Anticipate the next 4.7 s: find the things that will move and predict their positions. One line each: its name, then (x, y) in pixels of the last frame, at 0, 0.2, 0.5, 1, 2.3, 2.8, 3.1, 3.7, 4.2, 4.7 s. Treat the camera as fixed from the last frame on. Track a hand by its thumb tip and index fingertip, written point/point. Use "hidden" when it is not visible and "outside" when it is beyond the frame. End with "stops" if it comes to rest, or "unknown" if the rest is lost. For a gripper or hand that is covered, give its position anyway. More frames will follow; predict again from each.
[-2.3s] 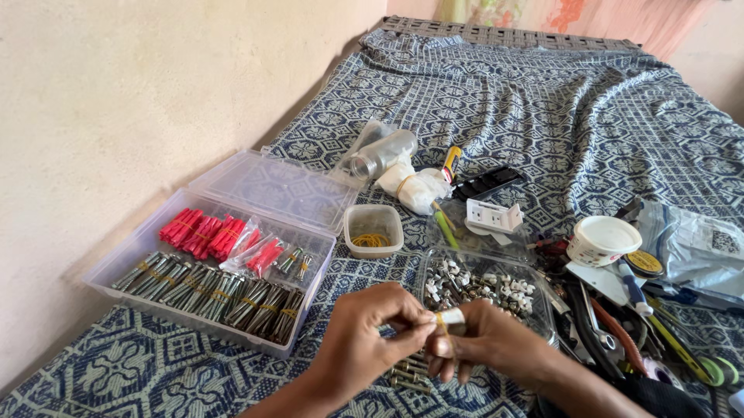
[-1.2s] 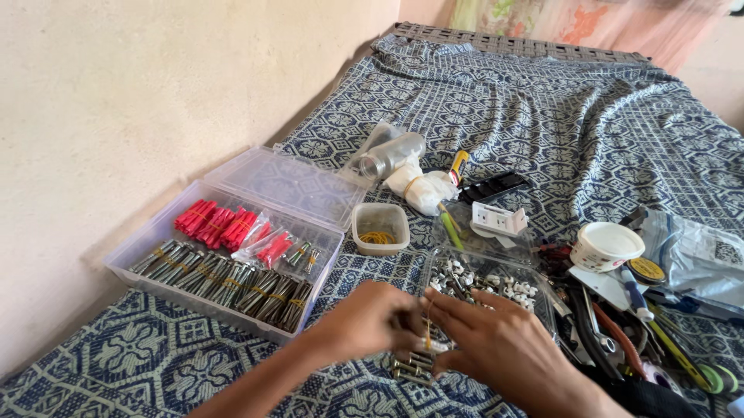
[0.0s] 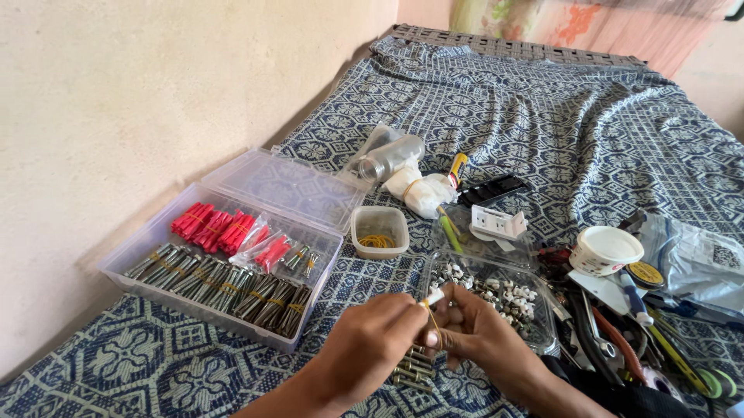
bundle of white wall plugs: (431, 298) (416, 296) (432, 320) (443, 310) (394, 276) (276, 240) (269, 235) (253, 234) stops
small plastic tub of rubber bands: (379, 231) (379, 231) (379, 231) (379, 231) (379, 231) (379, 231) (379, 231) (379, 231) (334, 198) (399, 243)
left hand: (414, 330)/(412, 328) (408, 324)/(409, 317) (409, 325)/(414, 320) (426, 320)/(420, 312) (315, 242)/(317, 247) (262, 231)/(260, 222) (261, 223)/(259, 216) (287, 294)/(299, 287) (326, 230)/(329, 223) (370, 277)/(372, 277)
right hand: (428, 333)/(430, 317) (438, 329)/(439, 271) (441, 354)/(430, 280) (440, 324)/(450, 265) (411, 273)/(399, 270) (291, 226)/(282, 225) (283, 227)/(275, 214) (350, 269)/(348, 268) (382, 244)/(379, 247) (421, 251)/(417, 240)

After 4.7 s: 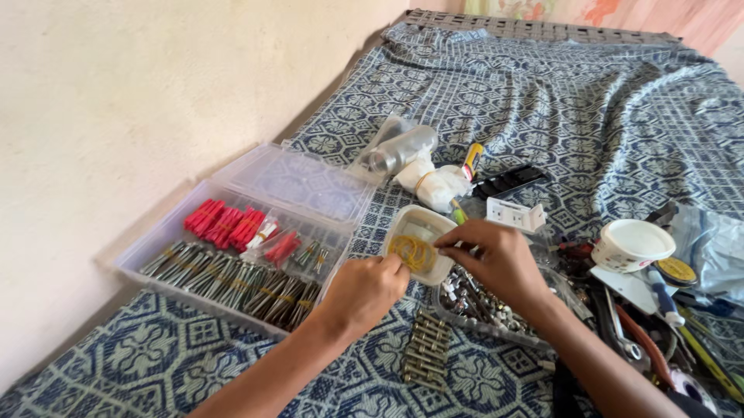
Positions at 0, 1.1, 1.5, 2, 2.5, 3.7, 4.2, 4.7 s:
small plastic tub of rubber bands: (420, 244) (408, 252) stops
bunch of metal bolts: (427, 348) (427, 348) (427, 348) (427, 348) (427, 348) (447, 364) (448, 367) (451, 357)
yellow rubber band: hidden hidden (443, 273) (463, 329) (471, 315) hidden hidden hidden
left hand: (390, 279)/(391, 279) (379, 284)/(385, 280) (448, 277)/(440, 272) (466, 313)/(459, 320) (466, 327)/(464, 331) (430, 401)/(435, 322) (424, 395)/(435, 325) (432, 388)/(440, 327)
right hand: (443, 252)/(439, 240) (466, 252)/(457, 256) (461, 272)/(455, 282) (530, 283)/(513, 270) (492, 321)/(480, 328) (496, 354)/(479, 317) (486, 362)/(480, 322) (484, 365)/(479, 321)

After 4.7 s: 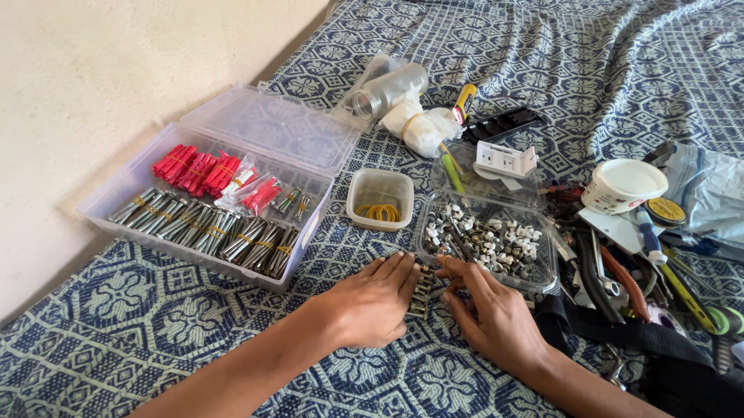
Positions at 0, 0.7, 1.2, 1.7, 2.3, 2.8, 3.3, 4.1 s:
bunch of metal bolts: (420, 293) (431, 286) (430, 289) (431, 288) (430, 290) (426, 291) (423, 281) (439, 274)
left hand: (400, 320)/(410, 266) (406, 285)/(410, 271) (412, 283)/(415, 271) (411, 279)/(414, 266) (405, 286)/(413, 274) (406, 289)/(407, 277) (411, 299)/(413, 275) (440, 296)/(447, 294)
right hand: (447, 296)/(444, 257) (448, 295)/(444, 254) (450, 292)/(445, 253) (444, 301)/(442, 260) (444, 290)/(437, 264) (445, 291)/(442, 267) (447, 292)/(454, 256) (429, 261)/(436, 255)

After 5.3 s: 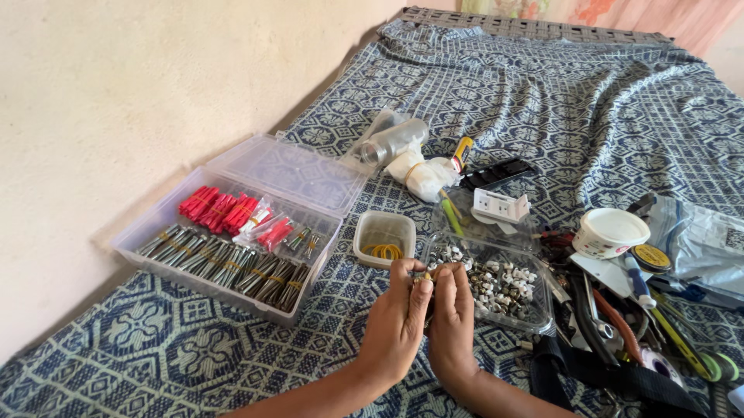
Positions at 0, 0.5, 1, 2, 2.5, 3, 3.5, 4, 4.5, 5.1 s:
bunch of metal bolts: (424, 290) (420, 313) (416, 312) (410, 310) (361, 256) (385, 279) (384, 280) stops
yellow rubber band: hidden hidden hidden hidden (412, 280) (440, 252) (441, 257) (414, 287) (406, 293) (396, 312)
left hand: (424, 281)/(424, 271) (444, 331)/(429, 275) (445, 368)/(430, 314) (418, 282)/(405, 285) (349, 224)/(362, 240) (374, 240)/(389, 254) (373, 239)/(385, 260) (367, 247)/(381, 267) (368, 245)/(382, 266) (366, 250)/(380, 273)
right hand: (449, 273)/(434, 283) (447, 282)/(428, 281) (434, 295)/(417, 292) (430, 292)/(413, 306) (415, 292)/(406, 267) (419, 275)/(436, 229) (442, 274)/(428, 247) (397, 306)/(396, 281) (394, 313)/(389, 289) (392, 323)/(384, 310)

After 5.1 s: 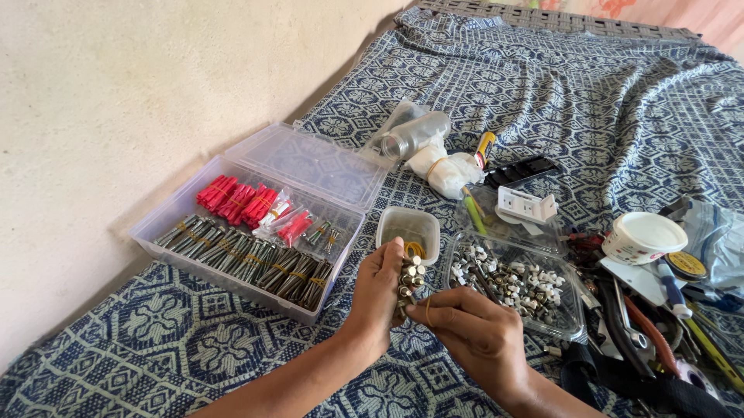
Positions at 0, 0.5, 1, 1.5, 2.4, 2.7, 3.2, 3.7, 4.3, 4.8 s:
bunch of metal bolts: (410, 282) (412, 284) (411, 283) (413, 282) (420, 292) (422, 288) hidden hidden (386, 255) (394, 268)
yellow rubber band: (428, 311) (450, 299) (444, 293) (453, 286) (442, 282) (439, 280) hidden hidden (432, 266) (419, 279)
left hand: (394, 244)/(409, 269) (398, 239)/(416, 259) (400, 240)/(413, 265) (402, 236)/(413, 261) (417, 245)/(415, 265) (417, 243)/(415, 264) (463, 286)/(457, 275) (458, 295)/(448, 292) (383, 208)/(389, 236) (388, 220)/(395, 248)
right hand: (423, 323)/(415, 309) (423, 315)/(431, 288) (425, 313)/(425, 298) (430, 304)/(437, 286) (426, 301)/(418, 288) (469, 272)/(424, 277) (455, 273)/(428, 291) (455, 288)/(437, 305) (436, 271)/(425, 249) (412, 296)/(411, 275)

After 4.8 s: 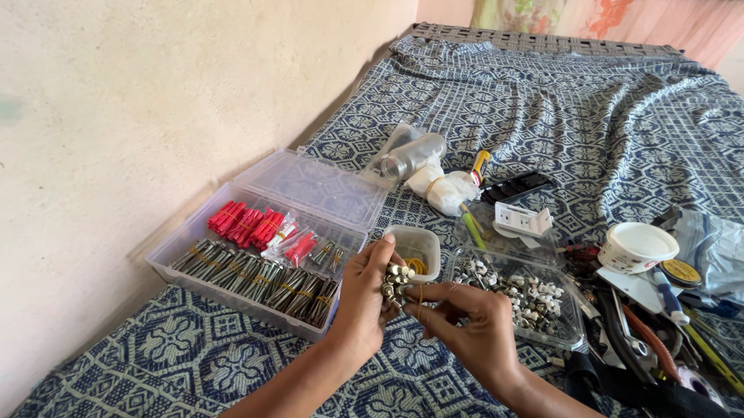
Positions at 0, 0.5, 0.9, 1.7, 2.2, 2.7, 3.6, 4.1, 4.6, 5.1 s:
bunch of metal bolts: (395, 286) (395, 282) (390, 279) (392, 294) (394, 290) (393, 300) (399, 295) (407, 300) (409, 310) (415, 311)
yellow rubber band: (420, 295) (416, 302) (420, 293) (411, 310) (412, 309) (411, 320) (416, 309) (411, 293) hidden hidden
left hand: (388, 240)/(395, 266) (380, 238)/(391, 261) (376, 231)/(389, 259) (380, 234)/(389, 261) (378, 239)/(387, 270) (383, 252)/(385, 281) (379, 244)/(395, 274) (387, 251)/(408, 278) (396, 264)/(410, 288) (400, 262)/(412, 287)
right hand: (413, 312)/(411, 292) (422, 306)/(424, 298) (422, 300)/(418, 285) (410, 309)/(407, 306) (404, 316)/(405, 290) (403, 326)/(399, 308) (397, 342)/(411, 269) (401, 319)/(406, 269) (398, 329)/(409, 288) (404, 328)/(411, 290)

